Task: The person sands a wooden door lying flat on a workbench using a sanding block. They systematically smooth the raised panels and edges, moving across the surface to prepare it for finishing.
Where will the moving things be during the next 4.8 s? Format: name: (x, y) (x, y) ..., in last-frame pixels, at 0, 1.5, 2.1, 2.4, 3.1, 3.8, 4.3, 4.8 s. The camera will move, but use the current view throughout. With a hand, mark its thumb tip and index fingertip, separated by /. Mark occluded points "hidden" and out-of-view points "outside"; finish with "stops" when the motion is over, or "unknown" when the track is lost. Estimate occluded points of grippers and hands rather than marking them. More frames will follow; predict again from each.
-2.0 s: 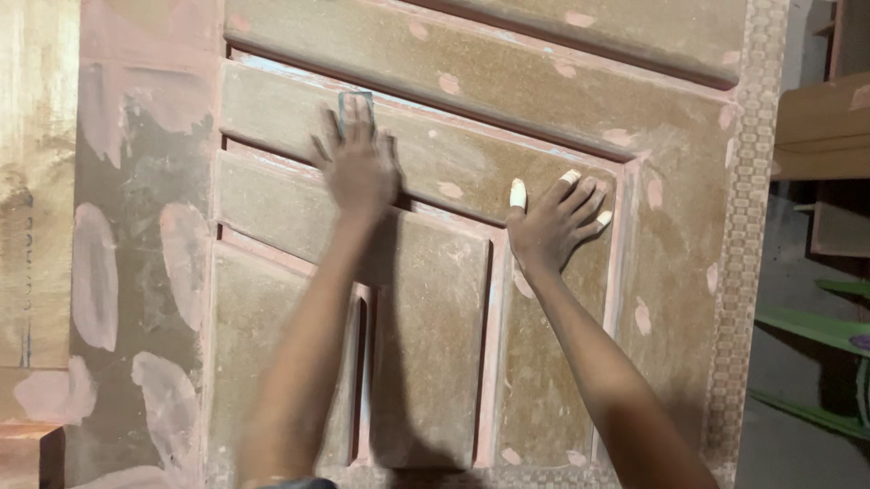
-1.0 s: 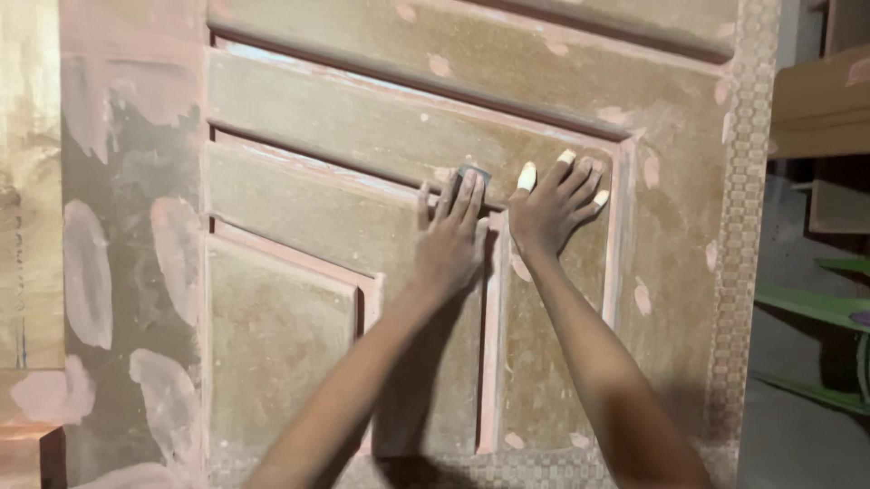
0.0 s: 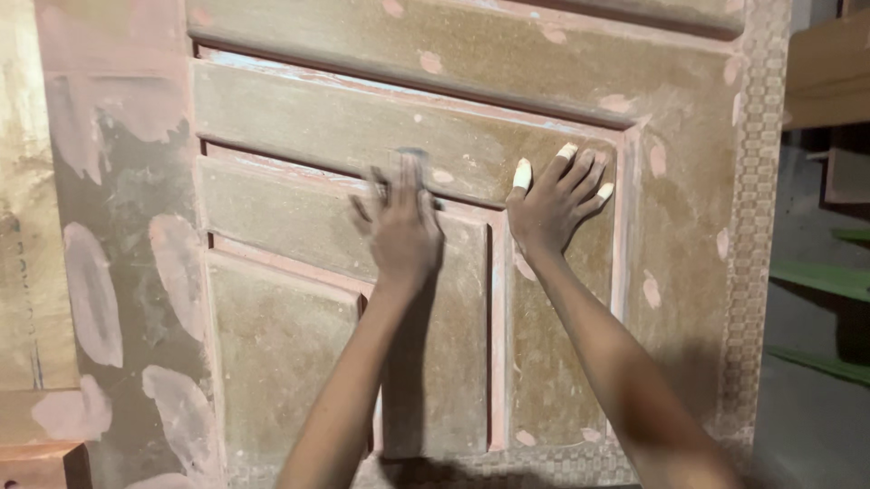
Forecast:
small blue-gray sandpaper pad: (412, 167) (463, 188) (447, 182) (440, 179) (449, 178) (415, 169) (500, 197) (470, 189)
left hand: (434, 200)/(418, 165) (467, 211)/(459, 173) (465, 207)/(444, 169) (469, 208)/(448, 169) (471, 205)/(456, 168) (442, 202)/(425, 167) (505, 226)/(502, 185) (468, 226)/(460, 190)
right hand: (523, 172)/(573, 146) (527, 176)/(566, 151) (529, 165)/(573, 150) (530, 169)/(574, 148) (528, 170)/(573, 151) (534, 170)/(578, 153) (538, 174)/(579, 150) (546, 176)/(585, 151)

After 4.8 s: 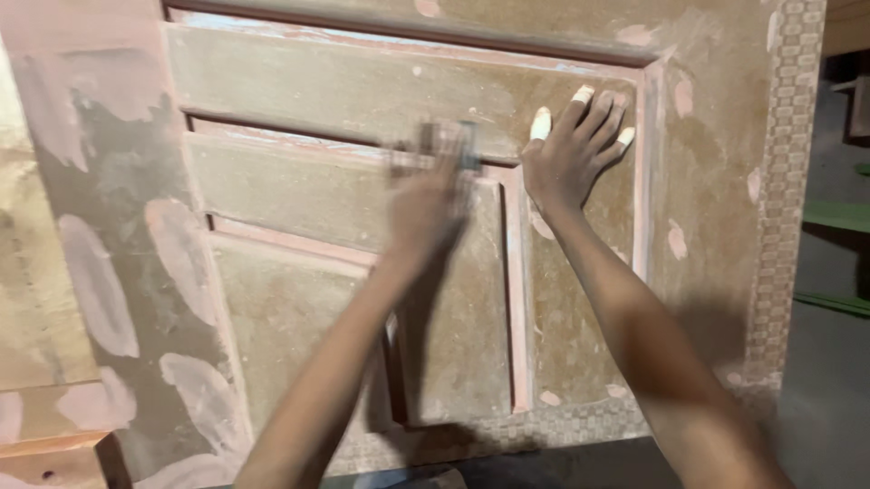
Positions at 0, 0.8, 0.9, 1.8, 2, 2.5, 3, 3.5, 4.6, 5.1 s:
small blue-gray sandpaper pad: (462, 145) (416, 133) (440, 137) (426, 145) (437, 149) (436, 152) (409, 146) (462, 170) (402, 122) (439, 88)
left hand: (462, 187)/(452, 148) (422, 160)/(411, 123) (468, 169)/(443, 118) (448, 167)/(425, 125) (441, 166)/(428, 128) (450, 168)/(430, 125) (395, 158)/(386, 122) (459, 180)/(450, 136) (405, 151)/(374, 112) (440, 111)/(410, 68)
right hand: (545, 125)/(588, 93) (540, 138)/(582, 93) (538, 138)/(579, 94) (534, 121)/(576, 98) (534, 140)/(574, 97) (531, 127)/(575, 95) (531, 126)/(576, 97) (529, 132)/(577, 96) (537, 126)/(580, 94) (540, 120)/(577, 96)

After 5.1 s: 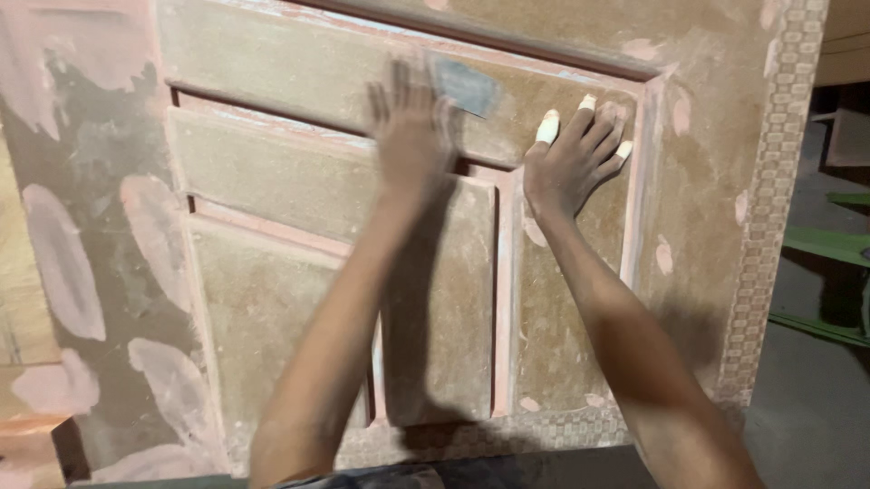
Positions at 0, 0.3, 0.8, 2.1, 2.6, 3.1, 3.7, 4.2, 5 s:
small blue-gray sandpaper pad: (455, 83) (427, 54) (519, 95) (595, 77) (631, 77) (603, 82) (590, 89) (589, 54) (578, 71)
left hand: (455, 107)/(428, 59) (426, 82)/(403, 41) (515, 116)/(499, 62) (442, 108)/(444, 57) (443, 106)/(442, 53) (443, 102)/(444, 49) (435, 113)/(432, 60) (439, 77)/(432, 24) (441, 80)/(424, 25)
right hand: (553, 123)/(592, 103) (552, 121)/(596, 108) (554, 127)/(589, 105) (543, 116)/(586, 70) (570, 95)/(602, 83) (536, 127)/(598, 80) (534, 121)/(591, 90) (514, 106)/(579, 66) (517, 102)/(577, 57)

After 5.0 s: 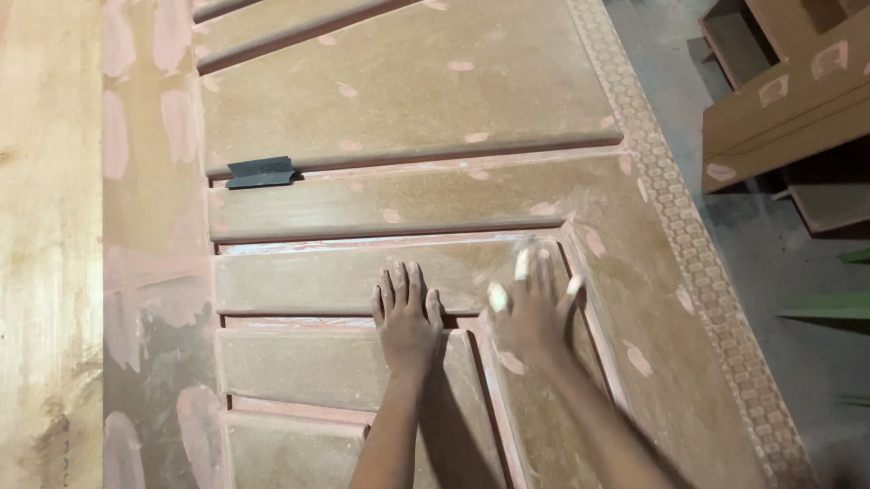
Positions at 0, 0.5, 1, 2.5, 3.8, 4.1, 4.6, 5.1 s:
small blue-gray sandpaper pad: (534, 255) (551, 253) (548, 248) (527, 265) (551, 277) (541, 274) (526, 270) (540, 265)
right hand: (497, 289)/(529, 246) (506, 283)/(544, 252) (502, 282)/(548, 249) (501, 311)/(520, 272) (530, 309)/(554, 271) (524, 299)/(540, 267) (514, 309)/(521, 270) (521, 292)/(527, 269)

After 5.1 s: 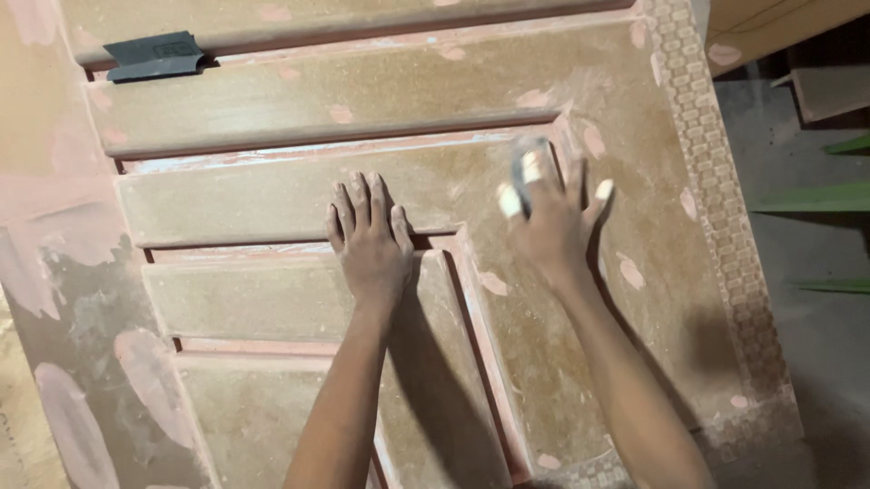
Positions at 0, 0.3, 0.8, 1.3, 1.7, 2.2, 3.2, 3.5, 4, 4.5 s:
small blue-gray sandpaper pad: (530, 167) (529, 161) (529, 158) (473, 152) (494, 139) (503, 147) (435, 192) (509, 146) (526, 170) (494, 255)
left hand: (396, 213)/(372, 176) (397, 215)/(371, 180) (397, 215)/(371, 179) (398, 214)/(370, 177) (384, 211)/(358, 180) (379, 214)/(353, 176) (370, 210)/(362, 183) (389, 207)/(379, 183) (396, 201)/(381, 179) (398, 198)/(377, 175)
right hand: (508, 200)/(514, 173) (505, 194)/(516, 166) (500, 190)/(534, 151) (437, 200)/(468, 154) (465, 185)/(487, 136) (484, 204)/(492, 153) (432, 249)/(429, 209) (502, 202)/(503, 157) (504, 212)/(527, 161) (477, 301)/(488, 251)

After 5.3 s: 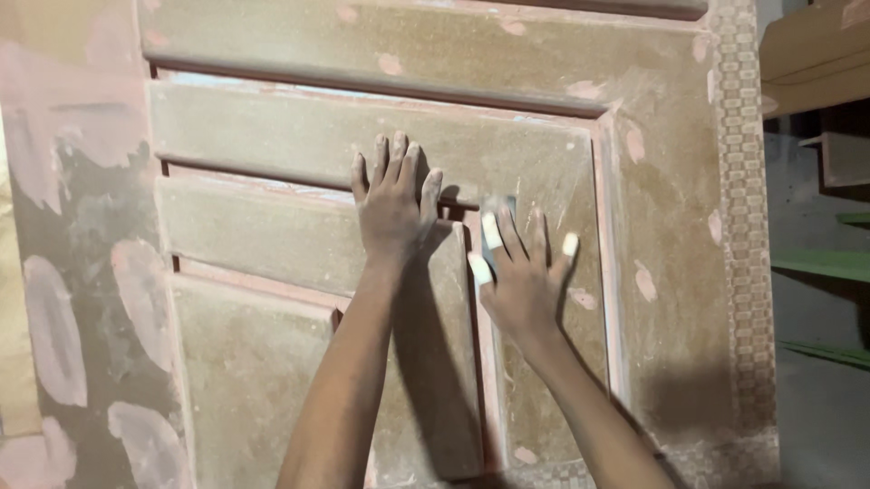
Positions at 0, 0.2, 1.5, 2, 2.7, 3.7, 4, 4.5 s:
small blue-gray sandpaper pad: (498, 220) (503, 209) hidden (524, 323) (500, 270) (495, 247) (499, 253) (505, 264)
left hand: (438, 174)/(415, 144) (442, 175)/(420, 147) (551, 327)/(510, 285) (577, 352)/(522, 297) (538, 300)/(511, 262) (530, 285)/(501, 245) (536, 288)/(504, 247) (528, 294)/(510, 253)
right hand: (476, 259)/(488, 211) (478, 251)/(493, 205) (583, 261)/(626, 214) (590, 265)/(624, 223) (590, 259)/(626, 217) (581, 266)/(624, 210) (590, 260)/(620, 220) (591, 261)/(623, 219)

